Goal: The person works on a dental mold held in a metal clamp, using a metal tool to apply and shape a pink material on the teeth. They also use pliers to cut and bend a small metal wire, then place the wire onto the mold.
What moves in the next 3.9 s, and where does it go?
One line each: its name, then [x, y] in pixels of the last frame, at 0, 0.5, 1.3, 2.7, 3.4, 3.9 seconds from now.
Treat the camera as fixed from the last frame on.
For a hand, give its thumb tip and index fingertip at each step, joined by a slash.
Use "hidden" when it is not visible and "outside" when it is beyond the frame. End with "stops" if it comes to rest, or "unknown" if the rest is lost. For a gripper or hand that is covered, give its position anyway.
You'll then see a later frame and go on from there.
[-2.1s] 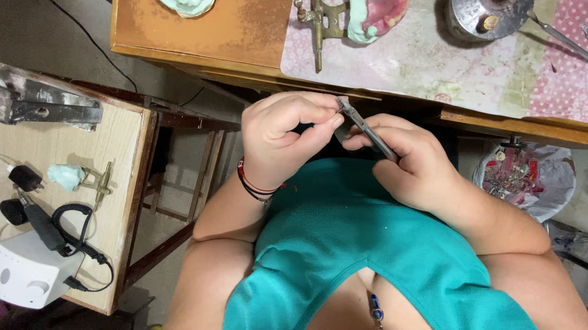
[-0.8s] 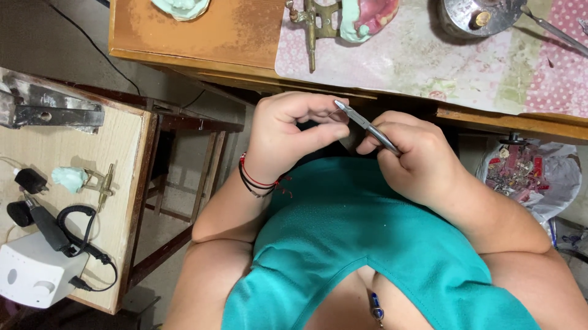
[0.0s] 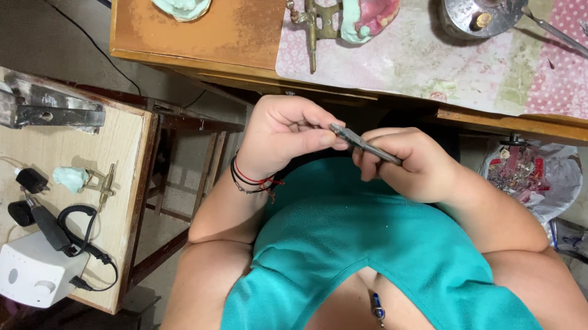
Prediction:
steel pliers: [365, 146] [363, 138] [385, 149] outside hidden hidden
small bent metal wire: [334, 131] [331, 126] [347, 143] [427, 98] [431, 65] [374, 67]
left hand: [338, 139]/[341, 128] [335, 132]/[339, 126] [346, 148]/[340, 148] [426, 101]/[422, 98] [324, 41]/[331, 37] [363, 82]/[363, 46]
right hand: [378, 161]/[362, 177] [381, 156]/[365, 171] [422, 168]/[406, 174] [429, 105]/[432, 87] [442, 71]/[441, 66] [390, 68]/[416, 76]

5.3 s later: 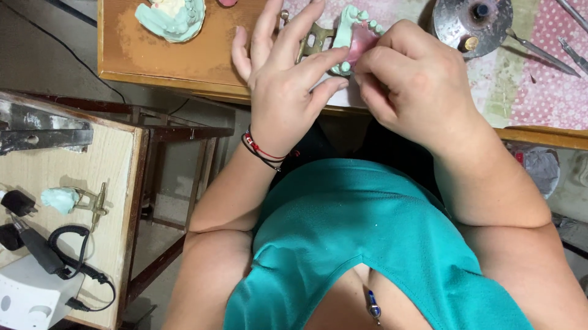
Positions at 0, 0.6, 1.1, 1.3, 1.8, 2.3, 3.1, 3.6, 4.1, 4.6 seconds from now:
small bent metal wire: [353, 70] [351, 62] [354, 64] [354, 63] [352, 65] [352, 64] [353, 67] [376, 81] [418, 126] [414, 130]
left hand: [350, 76]/[351, 55] [350, 69]/[349, 57] [351, 68]/[349, 56] [349, 66]/[348, 55] [349, 67]/[348, 55] [346, 66]/[348, 57] [345, 65]/[346, 78] [369, 87]/[370, 92] [415, 139]/[404, 137] [402, 144]/[395, 147]
right hand: [367, 67]/[362, 70] [361, 62]/[356, 48] [380, 54]/[367, 42] [380, 52]/[367, 41] [371, 55]/[363, 44] [356, 70]/[358, 45] [362, 69]/[364, 47] [380, 82]/[382, 77] [443, 130]/[423, 122] outside

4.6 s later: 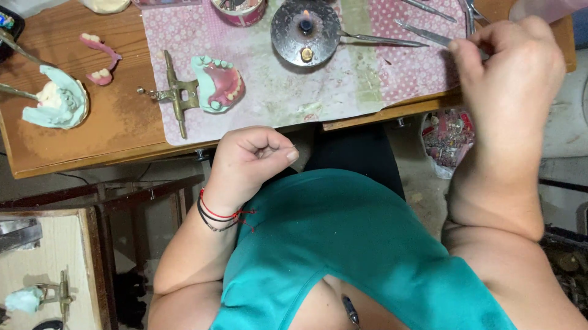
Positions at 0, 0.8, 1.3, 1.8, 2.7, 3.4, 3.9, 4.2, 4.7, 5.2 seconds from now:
steel pliers: [472, 18] [413, 105] [286, 155] [277, 163] [291, 160] [302, 160] [304, 162] [314, 158] [340, 168] [343, 179]
small bent metal wire: [284, 141] [286, 146] [268, 156] [266, 157] [275, 157] [283, 160] [286, 163] [291, 160] [306, 168] [315, 173]
left hand: [296, 153]/[291, 158] [288, 156]/[283, 161] [272, 163]/[262, 173] [268, 165]/[260, 174] [275, 164]/[266, 174] [281, 170]/[284, 179] [288, 172]/[287, 185] [290, 168]/[291, 182] [298, 172]/[279, 188] [304, 174]/[290, 189]
right hand: [455, 42]/[475, 45] [423, 133]/[415, 133] [329, 137]/[312, 143] [320, 142]/[307, 149] [323, 144]/[325, 153] [346, 137]/[347, 154] [343, 137]/[349, 153] [352, 147]/[352, 157] [387, 170]/[376, 190] [372, 197]/[390, 194]

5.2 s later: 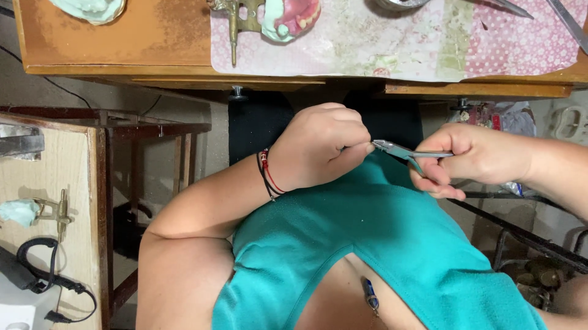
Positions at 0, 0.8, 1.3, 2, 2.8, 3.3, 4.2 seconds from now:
steel pliers: [409, 154] [405, 121] outside outside outside outside hidden
small bent metal wire: [372, 142] [379, 89] [381, 78] outside [304, 21] [316, 34] [316, 34]
green dental mold with pink wax in brass clamp: [277, 16] [277, 16] [277, 16] [277, 16] [286, 10] stops
slim metal wax carving tool: [513, 7] [513, 7] [513, 7] [513, 7] outside outside outside
left hand: [370, 139]/[347, 153] [362, 95]/[370, 88] [359, 89]/[356, 89] [264, 9]/[259, 21] [313, 45]/[306, 51] [307, 42]/[304, 55] [303, 43]/[305, 53]
right hand: [424, 180]/[448, 181] [418, 170]/[417, 172] outside outside outside outside outside

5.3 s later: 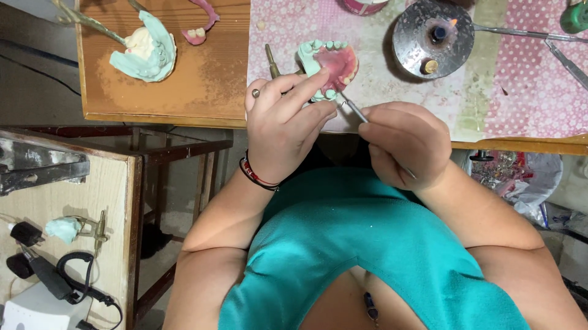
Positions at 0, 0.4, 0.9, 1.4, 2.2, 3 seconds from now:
slim metal wax carving tool: [375, 131] [378, 131] [380, 119] [378, 124] [382, 125] [576, 15]
left hand: [330, 101]/[333, 111] [329, 102]/[332, 110] [328, 99]/[331, 110] [326, 100]/[331, 110] [327, 100]/[329, 112] [329, 99]/[324, 101]
right hand: [376, 146]/[363, 130] [381, 144]/[366, 133] [383, 130]/[373, 116] [383, 138]/[367, 127] [390, 141]/[374, 125] outside

